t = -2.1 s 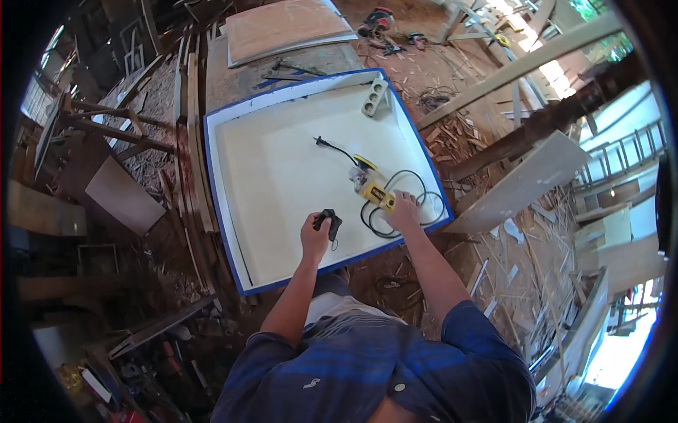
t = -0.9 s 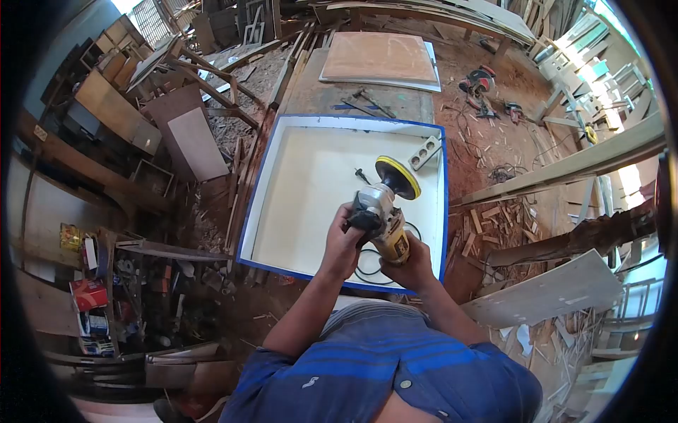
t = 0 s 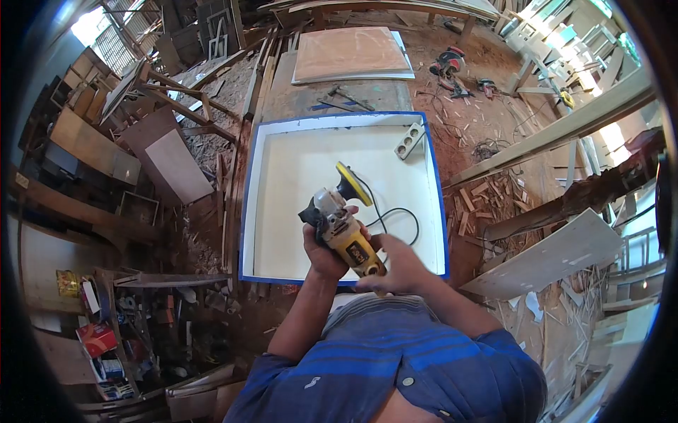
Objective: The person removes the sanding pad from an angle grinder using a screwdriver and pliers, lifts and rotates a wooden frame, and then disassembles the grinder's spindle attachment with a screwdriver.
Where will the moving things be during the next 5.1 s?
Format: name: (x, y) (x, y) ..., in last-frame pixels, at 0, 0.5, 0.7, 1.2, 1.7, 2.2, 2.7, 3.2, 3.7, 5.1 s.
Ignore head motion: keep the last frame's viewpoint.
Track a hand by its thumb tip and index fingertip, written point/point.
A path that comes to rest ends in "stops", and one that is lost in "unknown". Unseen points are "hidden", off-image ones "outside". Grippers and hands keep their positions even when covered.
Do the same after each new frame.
yellow angle grinder: (347, 239) (357, 252) (357, 252) (357, 248) (355, 245) (353, 244) (354, 245) (358, 241) (350, 243) (325, 245)
black and yellow sanding pad: (353, 184) (375, 194) (381, 198) (389, 189) (393, 191) (391, 187) (390, 188) (401, 186) (385, 178) (393, 183)
black cloth face mask: (314, 219) (331, 233) (331, 228) (331, 226) (331, 222) (329, 224) (329, 228) (337, 230) (323, 227) (284, 219)
left hand: (301, 226)/(353, 207) (316, 232)/(365, 223) (316, 231)/(368, 225) (316, 229)/(369, 224) (322, 238)/(365, 219) (318, 236)/(362, 211) (331, 245)/(364, 216) (338, 243)/(366, 217) (321, 228)/(360, 194) (290, 207)/(341, 190)
right hand: (363, 278)/(371, 241) (377, 223)/(358, 185) (381, 212)/(367, 184) (397, 235)/(374, 185) (396, 234)/(379, 199) (389, 232)/(369, 181) (388, 231)/(375, 199) (386, 220)/(371, 204) (382, 241)/(367, 189) (425, 200)/(374, 160)

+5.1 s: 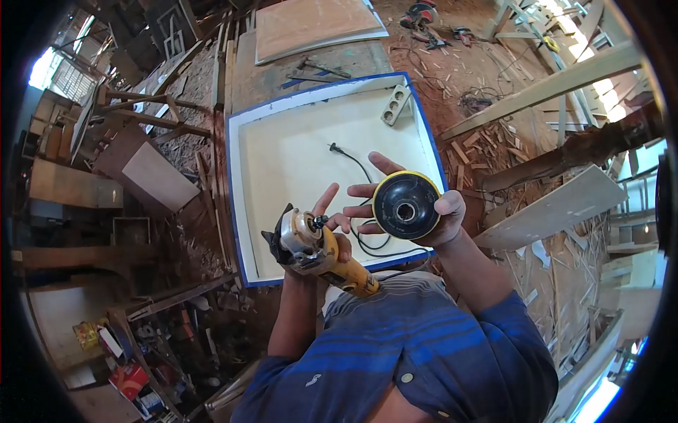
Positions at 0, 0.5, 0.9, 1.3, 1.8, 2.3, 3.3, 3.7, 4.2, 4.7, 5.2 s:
yellow angle grinder: (328, 259) (323, 256) (321, 251) (318, 258) (315, 259) (327, 255) (403, 217) (458, 254) (472, 280) (509, 331) (515, 381)
black and yellow sanding pad: (407, 205) (416, 211) (416, 212) (402, 216) hidden hidden (423, 210) stops
black cloth face mask: (276, 242) (270, 238) (266, 230) (276, 239) (281, 237) (290, 227) (316, 195) (326, 203) stops
left hand: (280, 228)/(334, 188) (275, 226)/(330, 190) (261, 223)/(321, 192) (258, 239)/(324, 193) (267, 230)/(334, 193) (271, 230)/(347, 189) (327, 197)/(322, 193) (348, 208)/(344, 182) (368, 207)/(370, 193) (361, 186)/(360, 179) (526, 331)/(536, 312)
right hand: (443, 207)/(369, 155) (460, 211)/(378, 160) (456, 220)/(384, 162) (391, 210)/(398, 204) (402, 216)/(414, 199) (349, 233)/(341, 212) (385, 257)/(396, 231) (429, 274)/(440, 267) (443, 300)/(455, 291) (480, 354)/(490, 336) (488, 400)/(500, 384)

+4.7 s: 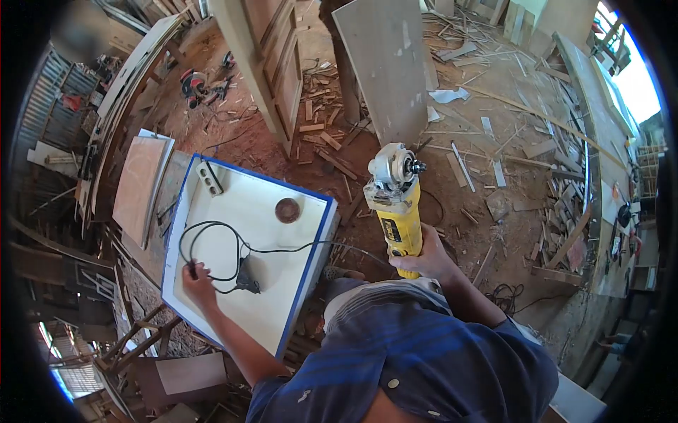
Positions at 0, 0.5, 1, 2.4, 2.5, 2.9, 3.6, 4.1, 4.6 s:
yellow angle grinder: (398, 211) (496, 223) (529, 240) (568, 251) (575, 250) (594, 229) (612, 197) (621, 220) (606, 246)
green-handled screwdriver: hidden hidden hidden (608, 266) (608, 266) (608, 266) (608, 266) (611, 262) (621, 210)
left hand: (198, 265)/(197, 261) (310, 232)/(300, 206) (507, 236)/(506, 210) (567, 260)/(562, 257) (571, 257)/(568, 254) (594, 237)/(593, 235) (614, 203)/(610, 197) (624, 228)/(619, 217) (609, 251)/(605, 241)
right hand: (392, 264)/(390, 236) (488, 273)/(484, 245) (509, 280)/(515, 257) (561, 270)/(551, 265) (569, 270)/(560, 266) (592, 251)/(583, 256) (606, 268)/(608, 270) (610, 261)/(611, 263) (624, 220)/(621, 215)

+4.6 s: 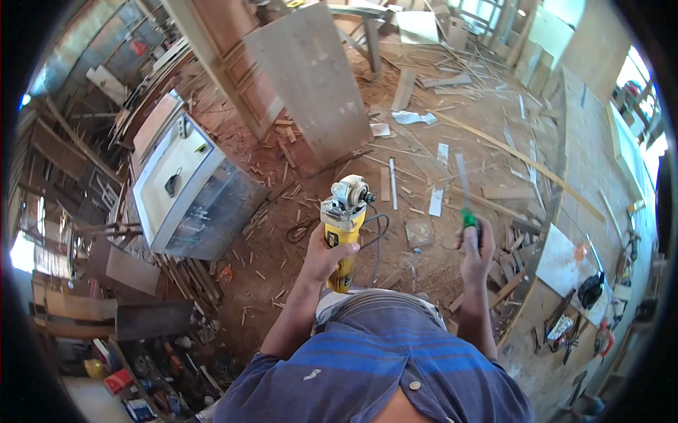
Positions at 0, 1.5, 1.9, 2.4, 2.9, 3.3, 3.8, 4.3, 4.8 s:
yellow angle grinder: (342, 229) (139, 221) (120, 210) (112, 206) (113, 200) (112, 193) (114, 190) (124, 196) (124, 198)
green-handled screwdriver: (467, 211) (149, 186) (129, 181) (114, 187) (116, 177) (129, 161) (135, 161) (141, 170) (135, 169)
left hand: (357, 247)/(350, 224) (140, 220)/(144, 217) (118, 212)/(126, 202) (109, 211)/(117, 199) (110, 206)/(119, 193) (110, 198)/(117, 186) (111, 194)/(119, 183) (126, 193)/(126, 195) (126, 196)/(126, 197)
right hand: (469, 230)/(467, 221) (148, 184)/(151, 180) (127, 182)/(130, 175) (112, 190)/(114, 182) (113, 178)/(116, 173) (126, 160)/(130, 158) (133, 159)/(136, 157) (139, 167)/(143, 166) (133, 166)/(136, 165)

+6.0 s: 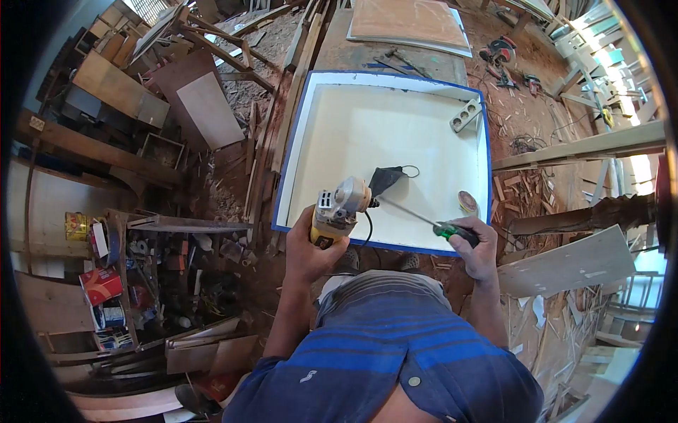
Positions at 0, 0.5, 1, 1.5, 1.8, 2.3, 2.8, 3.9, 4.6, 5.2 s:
yellow angle grinder: (336, 216) (339, 219) (332, 228) (330, 221) (332, 225) (322, 246) (304, 259) (319, 251) (342, 248) (364, 233)
black and yellow sanding pad: (467, 202) (467, 202) (467, 202) (467, 202) (467, 202) (467, 202) (467, 202) (467, 202) (497, 167) (561, 206)
green-handled screwdriver: (439, 226) (434, 240) (435, 251) (440, 249) (437, 252) (437, 251) (433, 258) (459, 219) (543, 167) (610, 236)
left hand: (345, 237)/(330, 212) (348, 241)/(334, 211) (349, 252)/(337, 220) (345, 250)/(334, 218) (347, 254)/(335, 217) (323, 269)/(337, 229) (294, 276)/(328, 242) (319, 264)/(332, 235) (343, 264)/(349, 229) (360, 255)/(375, 220)
right hand: (451, 238)/(451, 228) (449, 250)/(448, 236) (452, 261)/(449, 246) (455, 262)/(452, 247) (450, 266)/(450, 247) (450, 267)/(452, 249) (448, 275)/(449, 256) (449, 232)/(452, 230) (522, 179)/(526, 170) (585, 245)/(592, 221)

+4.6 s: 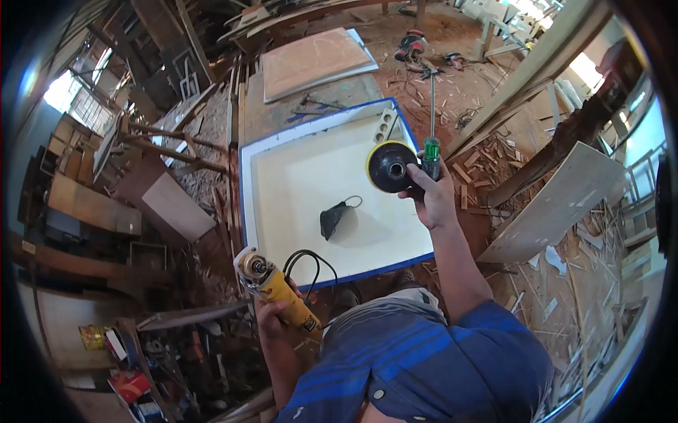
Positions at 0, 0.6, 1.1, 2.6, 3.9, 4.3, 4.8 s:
yellow angle grinder: (278, 293) (286, 276) (297, 279) (316, 272) (306, 290) (307, 301) (318, 316)
black and yellow sanding pad: (392, 167) (452, 176) (507, 190) (564, 309) (516, 309) (486, 328) (458, 327)
green-handled screwdriver: (432, 143) (523, 169) (562, 224) (587, 281) (556, 340) (519, 349) (489, 337)
left hand: (280, 305)/(282, 276) (287, 294)/(295, 262) (294, 292)/(304, 261) (312, 280)/(327, 255) (302, 300)/(318, 274) (301, 313)/(317, 289) (316, 329)/(323, 308)
right hand: (412, 167)/(417, 156) (483, 200)/(490, 167) (515, 223)/(538, 214) (571, 296)/(571, 282) (540, 322)/(542, 323) (505, 340)/(501, 340) (472, 332)/(472, 332)

